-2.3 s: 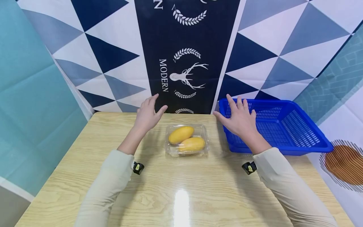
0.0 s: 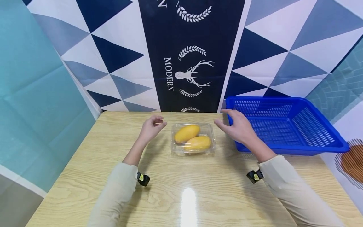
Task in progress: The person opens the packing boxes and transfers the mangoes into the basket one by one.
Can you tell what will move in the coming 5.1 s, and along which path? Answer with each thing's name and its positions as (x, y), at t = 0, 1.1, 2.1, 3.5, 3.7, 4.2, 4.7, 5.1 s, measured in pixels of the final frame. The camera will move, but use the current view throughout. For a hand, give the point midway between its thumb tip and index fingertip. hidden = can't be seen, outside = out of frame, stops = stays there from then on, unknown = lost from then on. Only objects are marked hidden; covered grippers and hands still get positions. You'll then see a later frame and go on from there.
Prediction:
left hand: (170, 120) (174, 131) (177, 133) stops
right hand: (225, 116) (213, 125) (202, 134) (190, 140) (188, 141) (186, 143) stops

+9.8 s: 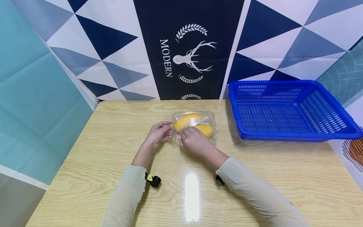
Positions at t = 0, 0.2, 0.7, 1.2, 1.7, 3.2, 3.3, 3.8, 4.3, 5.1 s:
right hand: (186, 135) (186, 136) (185, 136) (192, 132) (203, 130) (212, 135) stops

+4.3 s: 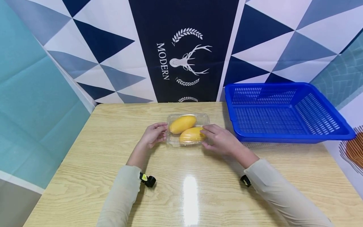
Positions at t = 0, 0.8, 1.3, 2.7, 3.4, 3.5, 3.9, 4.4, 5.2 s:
left hand: (173, 126) (173, 126) (173, 125) (173, 126) (172, 125) (172, 125) (172, 124) (172, 123) (170, 118)
right hand: (207, 138) (208, 137) (209, 137) (208, 137) (210, 132) (211, 131) (212, 132) (214, 127) (215, 121)

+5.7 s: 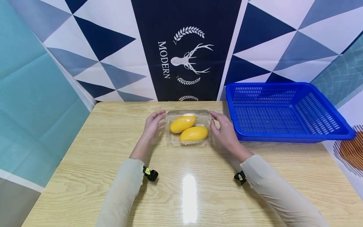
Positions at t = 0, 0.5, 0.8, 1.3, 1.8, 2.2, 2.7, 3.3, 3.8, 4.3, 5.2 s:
clear plastic clamshell box: (189, 125) (189, 124) (189, 123) (189, 121) (188, 119) stops
left hand: (171, 112) (171, 108) (171, 108) (169, 105) (169, 104) (172, 105) stops
right hand: (216, 116) (216, 111) (217, 110) (217, 107) (216, 104) (216, 103) (216, 102) (216, 102) (216, 103) stops

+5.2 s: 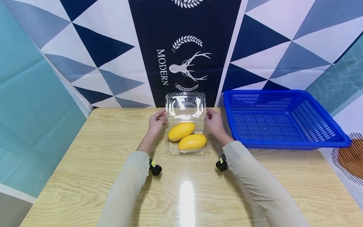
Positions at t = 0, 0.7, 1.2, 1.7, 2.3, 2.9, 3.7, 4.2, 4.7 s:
left hand: (172, 113) (172, 114) (172, 114) (172, 116) (173, 118) (171, 120) (170, 122) stops
right hand: (213, 112) (212, 113) (212, 114) (212, 115) (212, 116) (215, 118) (213, 119) (212, 119) (210, 119)

